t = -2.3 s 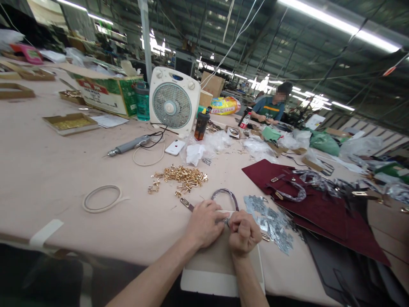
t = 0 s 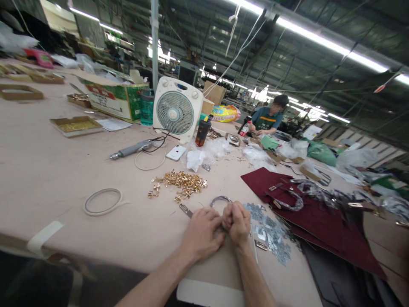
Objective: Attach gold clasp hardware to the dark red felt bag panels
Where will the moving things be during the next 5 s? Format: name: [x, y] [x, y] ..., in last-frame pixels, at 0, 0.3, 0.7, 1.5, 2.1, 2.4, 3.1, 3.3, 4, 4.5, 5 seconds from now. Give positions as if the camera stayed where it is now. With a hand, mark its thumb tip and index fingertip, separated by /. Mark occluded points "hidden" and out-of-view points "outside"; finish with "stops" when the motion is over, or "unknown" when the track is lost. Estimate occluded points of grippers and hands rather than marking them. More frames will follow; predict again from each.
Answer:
tape-wrapped cylindrical pressing tool: [231, 219] [249, 228] [238, 235] [247, 225] [244, 222] [237, 219] [238, 226] [235, 229] [230, 218] stops
left hand: [226, 234]/[228, 224] [227, 233]/[231, 221] [226, 231]/[231, 222] [225, 233]/[230, 222] [225, 232]/[230, 223] [226, 232]/[230, 226] [226, 235]/[231, 226] [226, 235]/[230, 228] [228, 237]/[228, 226] [230, 243]/[227, 227] [230, 244]/[227, 226]
right hand: [235, 206]/[232, 220] [268, 218]/[257, 229] [245, 232]/[235, 242] [259, 206]/[250, 216] [249, 205]/[243, 219] [240, 200]/[237, 217] [248, 210]/[242, 226] [242, 220]/[237, 236] [231, 201]/[227, 215] [234, 202]/[230, 218] [230, 202]/[228, 219]

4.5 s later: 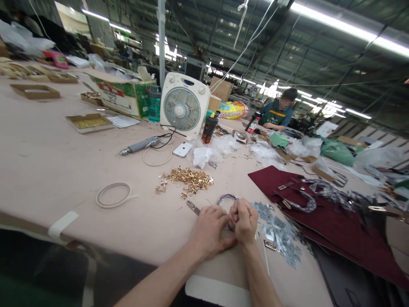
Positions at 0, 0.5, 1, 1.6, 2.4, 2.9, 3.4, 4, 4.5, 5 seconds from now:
tape-wrapped cylindrical pressing tool: [238, 218] [237, 217] [242, 221] [269, 254] [235, 213] [220, 210] [214, 220] [226, 225] [213, 233] [228, 222]
left hand: [237, 241]/[234, 225] [236, 242]/[234, 224] [237, 240]/[234, 224] [209, 212]/[211, 200] [208, 227]/[214, 212] [208, 226]/[215, 213] [207, 232]/[214, 223] [219, 245]/[219, 217] [215, 235]/[217, 230] [220, 246]/[217, 215]
right hand: [242, 200]/[238, 216] [238, 200]/[236, 217] [247, 205]/[243, 221] [289, 240]/[282, 251] [245, 189]/[239, 201] [225, 187]/[220, 198] [217, 207]/[213, 222] [246, 210]/[236, 222] [215, 226]/[207, 237] [243, 208]/[232, 220]

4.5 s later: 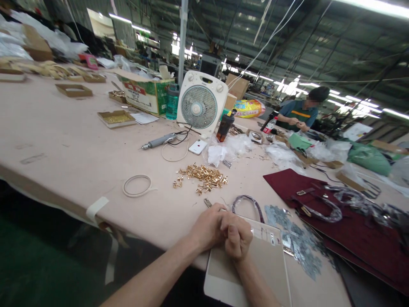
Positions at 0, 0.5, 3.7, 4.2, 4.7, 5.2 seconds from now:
tape-wrapped cylindrical pressing tool: [231, 230] [249, 221] hidden hidden [340, 287] [340, 287]
strip of cream tape: [97, 206] [97, 206] [89, 215] [151, 220] [233, 261] [230, 267]
left hand: [231, 233]/[233, 229] [235, 244]/[233, 214] [80, 207]/[77, 223] [153, 222]/[143, 238] [232, 262]/[222, 270] [233, 265]/[230, 275]
right hand: [234, 224]/[225, 234] [265, 209]/[252, 220] unknown

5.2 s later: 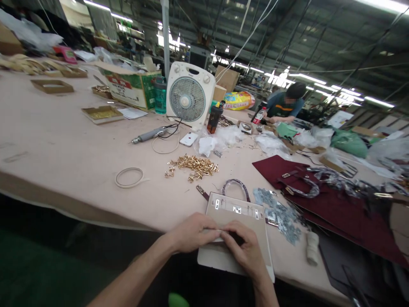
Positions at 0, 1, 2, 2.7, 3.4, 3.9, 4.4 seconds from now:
strip of cream tape: [219, 238] [218, 234] [222, 230] [220, 228] [222, 230] [218, 233] [213, 236]
left hand: [220, 235]/[218, 243] [218, 231]/[210, 241] [225, 224]/[216, 235] [224, 223]/[217, 235] [226, 227]/[228, 234] [213, 237]/[224, 206] [212, 239]/[225, 215]
right hand: [224, 233]/[221, 234] [224, 232]/[221, 234] [275, 213]/[268, 214] [264, 209]/[261, 216] [257, 207]/[257, 204] [248, 222]/[247, 213] [220, 233]/[215, 236]

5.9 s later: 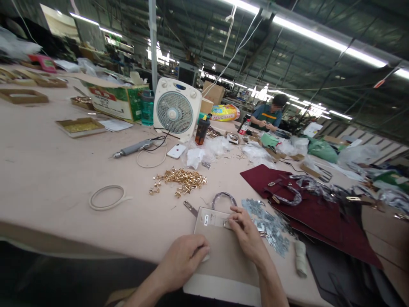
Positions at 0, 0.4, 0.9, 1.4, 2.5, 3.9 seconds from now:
strip of cream tape: [204, 256] [205, 255] [206, 254] [207, 253] [207, 262] [206, 264]
left hand: [208, 248]/[208, 257] [208, 247]/[208, 257] [208, 247]/[209, 256] [211, 243]/[209, 256] [208, 266]/[218, 234] [211, 258]/[210, 268]
right hand: [231, 218]/[228, 223] [228, 219]/[226, 224] [226, 220]/[227, 212] [230, 217]/[225, 211] [214, 260]/[209, 259] [213, 214]/[210, 218]

